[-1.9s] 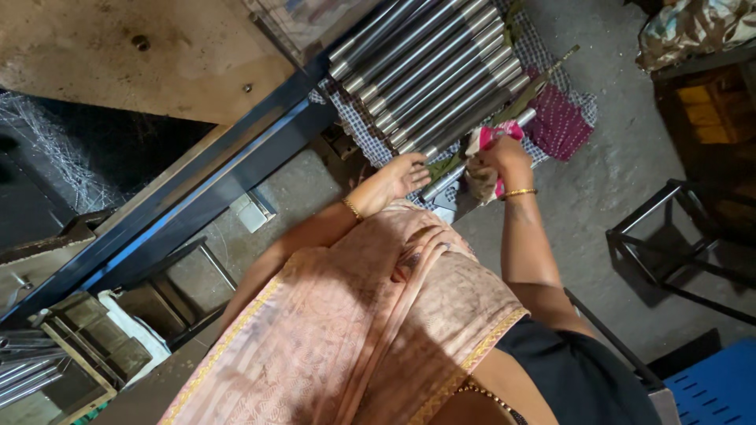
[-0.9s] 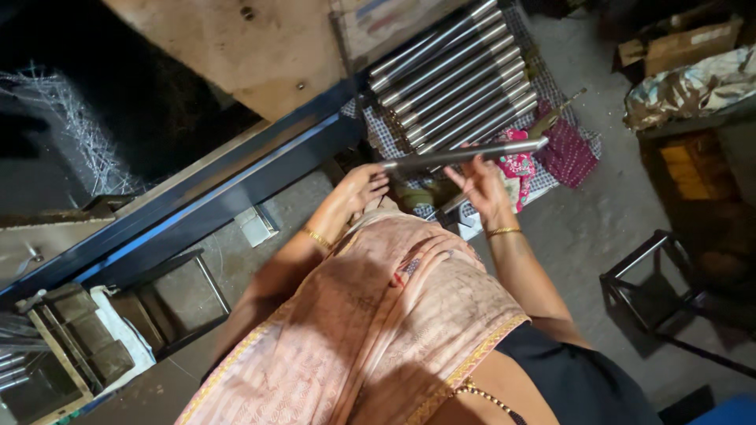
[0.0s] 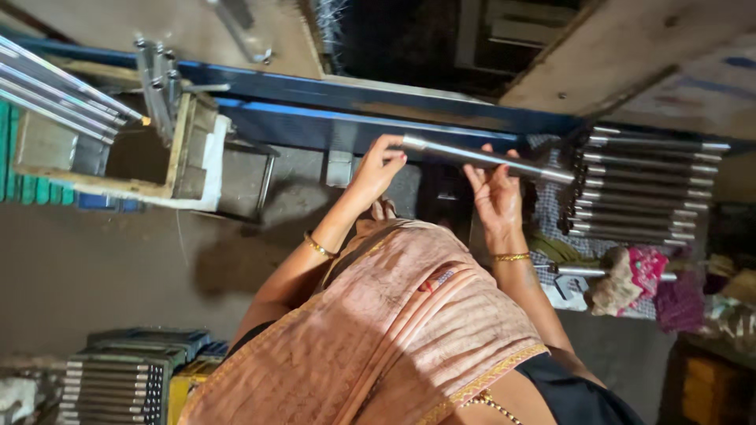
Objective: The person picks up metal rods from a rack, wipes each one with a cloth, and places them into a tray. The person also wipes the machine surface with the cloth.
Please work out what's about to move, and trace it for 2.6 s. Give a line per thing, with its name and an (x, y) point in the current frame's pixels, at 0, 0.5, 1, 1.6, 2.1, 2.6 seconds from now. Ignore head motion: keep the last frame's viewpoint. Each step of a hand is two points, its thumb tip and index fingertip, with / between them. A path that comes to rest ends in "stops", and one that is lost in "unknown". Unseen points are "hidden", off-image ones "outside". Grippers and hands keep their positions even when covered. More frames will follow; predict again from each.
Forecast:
dark metal rod with shiny ends: (487, 159) (495, 48) outside outside outside outside
left hand: (403, 159)/(401, 145) (310, 41)/(317, 20) outside outside outside outside
right hand: (504, 165)/(510, 153) (483, 51)/(513, 26) outside outside outside outside

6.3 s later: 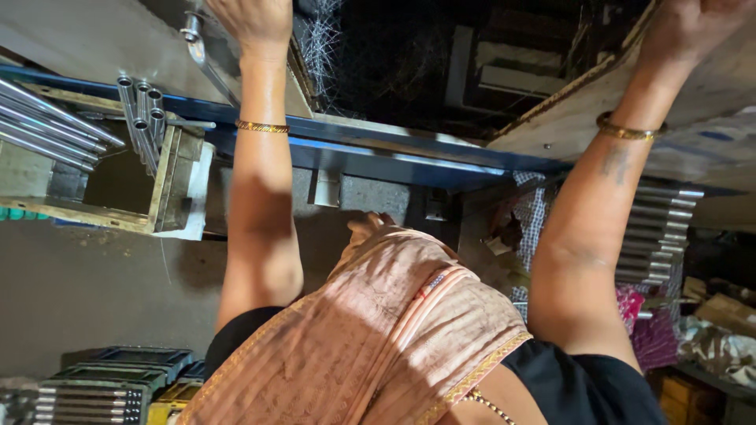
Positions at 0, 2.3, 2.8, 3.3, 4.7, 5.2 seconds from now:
beige sliding machine door with handle: (148, 41) (148, 41) (148, 41) (148, 41) (141, 16) (141, 34)

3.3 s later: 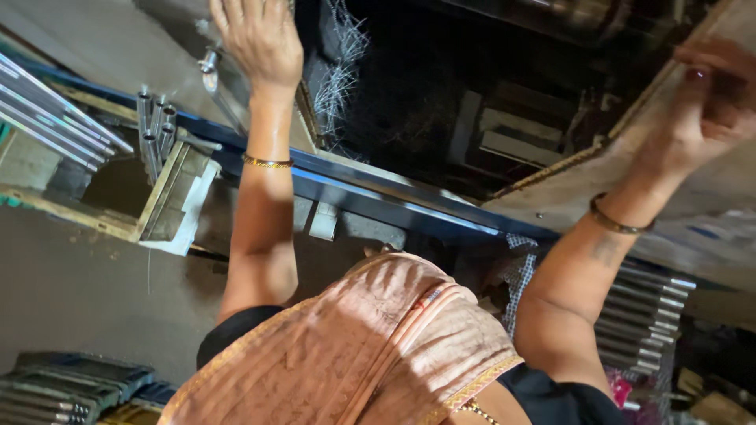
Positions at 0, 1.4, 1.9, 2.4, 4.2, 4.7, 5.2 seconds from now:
beige sliding machine door with handle: (159, 41) (185, 53) (178, 68) (220, 46) (345, 98) (347, 124) (347, 124)
left hand: (286, 5)/outside (231, 88)/(222, 77) (239, 87)/(236, 82) (304, 122)/(292, 113) (476, 183)/(480, 168) unknown

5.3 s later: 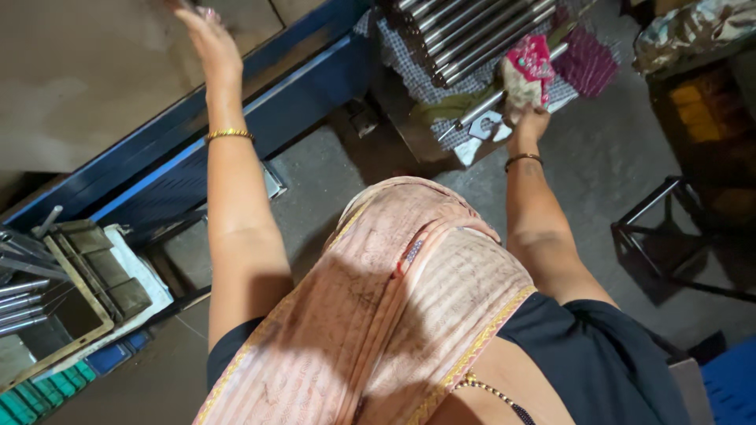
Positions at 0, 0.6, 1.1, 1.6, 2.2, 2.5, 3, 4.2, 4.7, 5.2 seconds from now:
polished steel tube: (509, 89) (509, 89) (509, 89) (509, 89) (514, 77) (513, 78) (526, 68) (330, 23) (366, 87) (383, 89)
pink and cream cloth: (527, 74) (522, 80) (546, 44) (397, 62) (384, 90) (387, 99) (380, 110) (384, 67) (293, 91) (302, 86)
left hand: outside (194, 0)/outside (238, 35)/(183, 23) (424, 71)/(423, 57) (400, 62)/(395, 38) (407, 69)/(400, 42) (403, 82)/(393, 52) (419, 59)/(388, 13) (333, 87)/(289, 48) (329, 103)/(285, 63)
right hand: (527, 88)/(539, 90) (530, 76)/(527, 77) (569, 9)/(562, 14) (474, 46)/(454, 35) (475, 87)/(479, 106) (476, 87)/(473, 101) (508, 74)/(501, 79) (443, 96)/(432, 108) (444, 121)/(447, 98) (474, 125)/(461, 110)

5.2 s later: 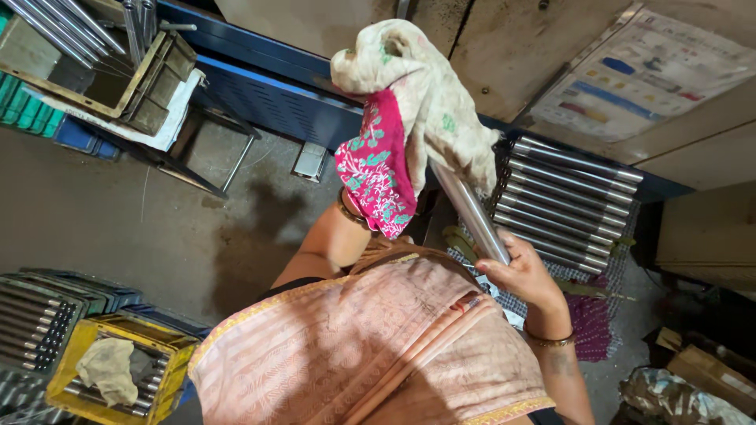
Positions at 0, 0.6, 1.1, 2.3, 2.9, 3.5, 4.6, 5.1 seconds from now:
polished steel tube: (446, 175) (476, 177) (465, 155) (506, 139) (432, 143) (433, 149) (410, 134) (492, 186)
pink and cream cloth: (405, 122) (335, 85) hidden (479, 211) (478, 195) (505, 201) (486, 217) (555, 178)
left hand: (408, 142)/(410, 100) (371, 75)/(359, 33) unknown
right hand: (477, 266)/(478, 249) (490, 248)/(511, 227) (503, 218)/(513, 187) (495, 231)/(503, 219) (465, 230)/(480, 208) (471, 229)/(486, 204) (463, 224)/(465, 212) (515, 232)/(530, 178)

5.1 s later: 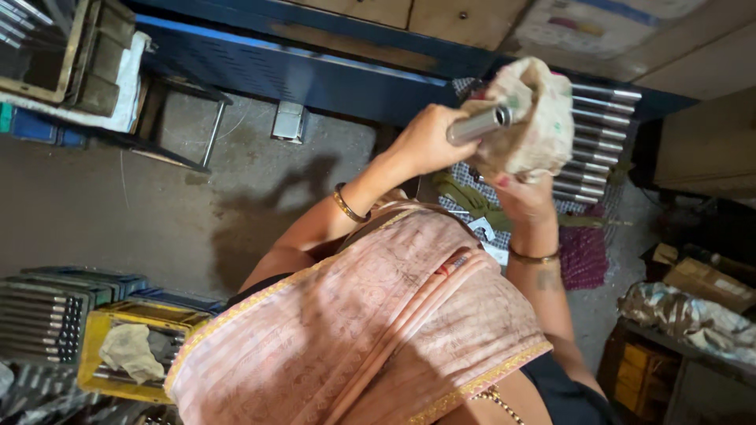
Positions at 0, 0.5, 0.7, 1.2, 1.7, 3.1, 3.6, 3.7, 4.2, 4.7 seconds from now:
polished steel tube: (470, 129) (480, 172) (463, 187) (446, 165) (447, 164) (471, 15) (534, 28) (545, 30) (592, 39) (601, 147)
pink and cream cloth: (528, 120) (632, 113) (680, 138) (622, 158) (607, 176) stops
thin stick wrapped in olive rag: (520, 213) (520, 213) (520, 213) (520, 213) (544, 223) (563, 179) (541, 171) (541, 172) (535, 161) (682, 141)
left hand: (473, 143)/(469, 133) (471, 193)/(482, 174) (457, 203)/(458, 191) (462, 177)/(451, 174) (463, 180)/(451, 177) outside/(471, 17) unknown
right hand: (496, 179)/(510, 115) (515, 173)/(513, 132) (650, 185)/(624, 142) (539, 189)/(556, 189) (557, 210)/(573, 221) (545, 171)/(551, 164) (519, 169)/(524, 161) (517, 169)/(522, 159) (511, 163)/(521, 150) (625, 163)/(675, 126)

